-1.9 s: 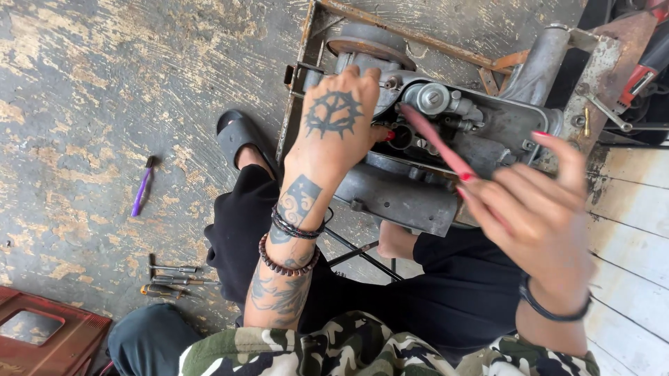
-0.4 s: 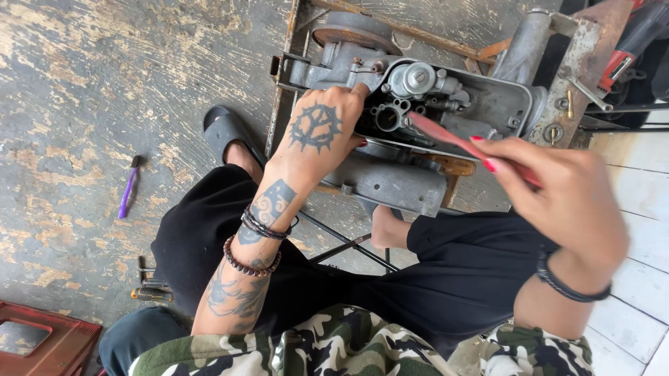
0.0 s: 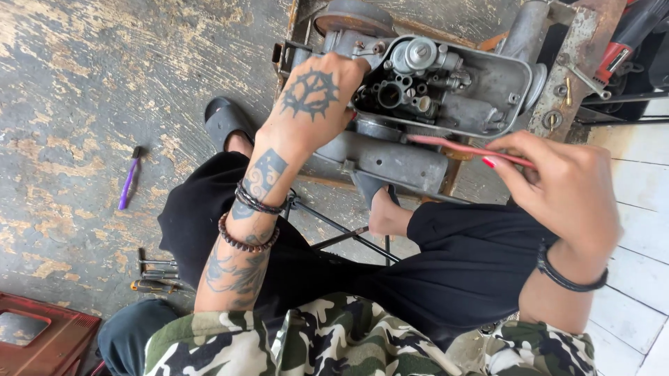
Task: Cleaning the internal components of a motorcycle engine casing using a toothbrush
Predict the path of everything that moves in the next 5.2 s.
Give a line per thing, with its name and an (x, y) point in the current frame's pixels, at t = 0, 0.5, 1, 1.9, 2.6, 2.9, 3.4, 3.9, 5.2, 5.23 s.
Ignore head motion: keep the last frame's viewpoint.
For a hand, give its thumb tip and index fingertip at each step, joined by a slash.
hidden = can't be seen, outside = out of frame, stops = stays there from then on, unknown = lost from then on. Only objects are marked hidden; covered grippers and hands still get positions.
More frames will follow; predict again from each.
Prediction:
red toothbrush: (476, 151) (481, 148) (470, 132) (564, 118) (557, 98) (562, 84) (534, 83) (529, 84) (545, 92) (534, 93)
left hand: (341, 106)/(350, 88) (363, 105)/(358, 78) (402, 92)/(393, 93) (413, 94)/(403, 97) (421, 95)/(414, 95) (421, 96)/(415, 94) (417, 95)/(414, 94) (417, 94)/(413, 96) (391, 113)/(410, 37) (390, 114)/(410, 38)
right hand: (486, 157)/(492, 148) (498, 144)/(495, 140) (485, 132)/(488, 118) (572, 115)/(587, 106) (588, 84)/(578, 88) (600, 67)/(587, 73) (578, 59)/(567, 72) (574, 56)/(564, 73) (577, 80)/(576, 79) (567, 82)/(567, 78)

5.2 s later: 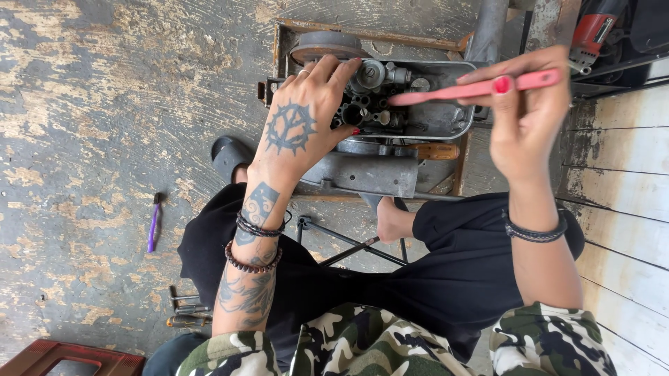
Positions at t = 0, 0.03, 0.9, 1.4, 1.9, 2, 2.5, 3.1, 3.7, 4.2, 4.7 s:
red toothbrush: (476, 90) (466, 93) (446, 122) (447, 126) (447, 126) (455, 126) (461, 122) (457, 120) (459, 114) (465, 114) (497, 109)
right hand: (498, 75)/(501, 73) (490, 78)/(493, 74) (443, 129)/(459, 122) (441, 125)/(454, 128) (435, 126)/(451, 128) (443, 124)/(456, 125) (463, 125)/(471, 128) (455, 125)/(468, 118) (457, 119)/(471, 118) (462, 123)/(475, 118) (502, 118)/(497, 110)

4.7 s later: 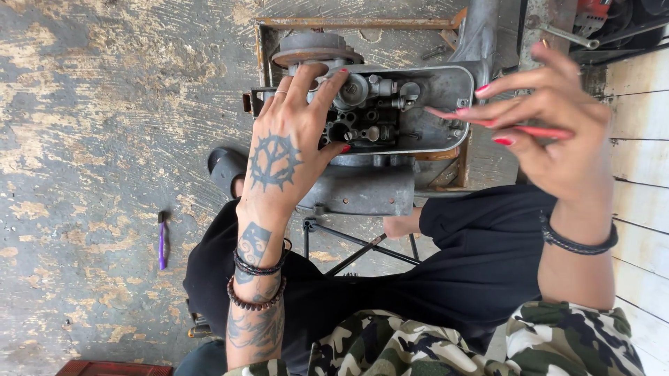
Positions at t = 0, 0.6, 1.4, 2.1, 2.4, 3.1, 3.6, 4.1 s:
red toothbrush: (497, 124) (459, 128) (454, 128) (488, 127) (444, 118) (483, 115) (438, 130) (327, 38)
left hand: (344, 144)/(342, 74) (343, 143)/(342, 74) (343, 145)/(341, 73) (343, 145)/(343, 74) (343, 145)/(344, 73) (342, 145)/(343, 72) (380, 97)/(374, 89) (247, 51)/(252, 29)
right hand: (502, 137)/(496, 123) (469, 134)/(455, 132) (454, 134)/(444, 126) (523, 146)/(490, 130) (468, 122)/(446, 122) (512, 115)/(482, 115) (443, 157)/(459, 83) (378, 119)/(370, 111)

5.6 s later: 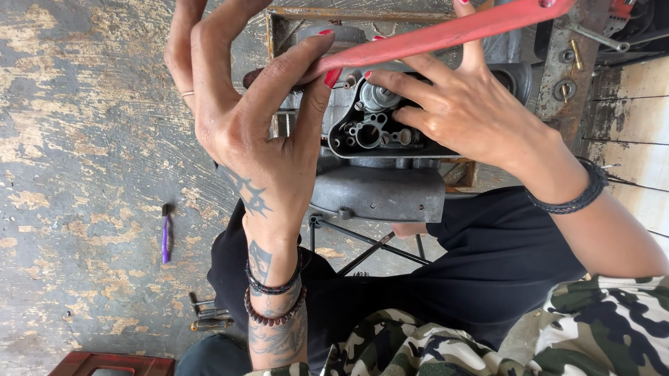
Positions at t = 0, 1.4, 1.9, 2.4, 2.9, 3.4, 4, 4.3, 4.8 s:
red toothbrush: (410, 43) (462, 133) (460, 128) (469, 129) (456, 129) (509, 98) (486, 93) (499, 109) (450, 142)
left hand: (324, 56)/(329, 33) (385, 99)/(396, 90) (389, 96)/(393, 93) (382, 97)/(392, 97) (381, 98)/(390, 99) (381, 97)/(390, 97) (381, 96)/(391, 97) (384, 98)/(392, 96) (386, 101)/(395, 90)
right hand: (402, 103)/(404, 117) (467, 144)/(475, 131) (472, 133)/(486, 136) (474, 132)/(485, 126) (470, 139)/(479, 133) (502, 103)/(527, 74) (487, 80)/(493, 73) (489, 103)/(497, 99) (458, 125)/(446, 136)

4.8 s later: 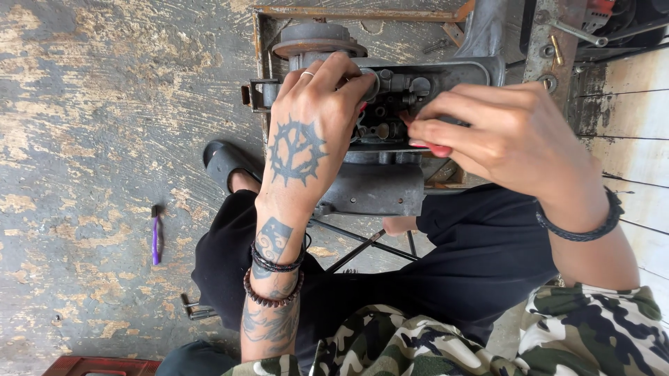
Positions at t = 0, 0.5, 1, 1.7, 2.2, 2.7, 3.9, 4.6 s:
red toothbrush: (423, 134) (428, 133) (478, 118) (490, 129) (464, 141) (458, 149) (514, 132) (535, 100)
left hand: (361, 94)/(370, 83) (355, 87)/(362, 93) (352, 87)/(362, 92) (351, 88)/(363, 92) (355, 89)/(363, 97) (349, 90)/(360, 98) (347, 90)/(360, 100) (352, 88)/(359, 99)
right hand: (431, 117)/(420, 128) (419, 134)/(426, 129) (475, 122)/(482, 110) (487, 122)/(498, 111) (438, 146)/(494, 147) (433, 173)/(496, 166) (515, 142)/(525, 133) (562, 100)/(555, 98)

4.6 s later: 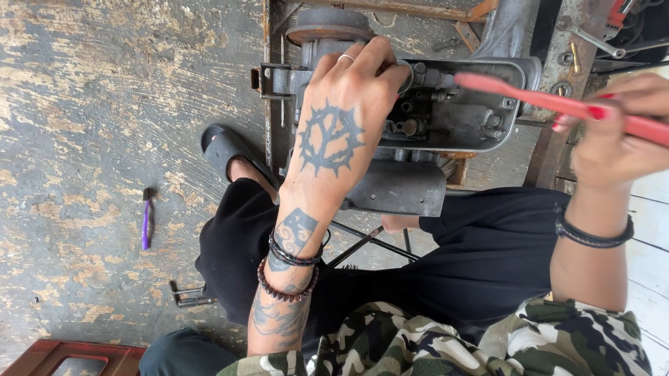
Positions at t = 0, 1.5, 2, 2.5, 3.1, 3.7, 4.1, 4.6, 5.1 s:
red toothbrush: (567, 107) (499, 124) (511, 125) (511, 119) (495, 129) (520, 115) (560, 108) (570, 81) (430, 137)
left hand: (385, 79)/(391, 91) (383, 83)/(400, 81) (382, 84)/(401, 81) (386, 84)/(401, 81) (387, 84)/(401, 83) (391, 74)/(406, 71) (390, 75)/(409, 70) (362, 93)/(372, 61) (349, 110)/(331, 42)
right hand: (598, 108)/(586, 106) (506, 135)/(504, 119) (520, 133)/(512, 123) (516, 129)/(517, 119) (491, 136)/(493, 127) (515, 126)/(512, 107) (551, 106)/(544, 93) (647, 139)/(584, 86) (451, 159)/(452, 147)

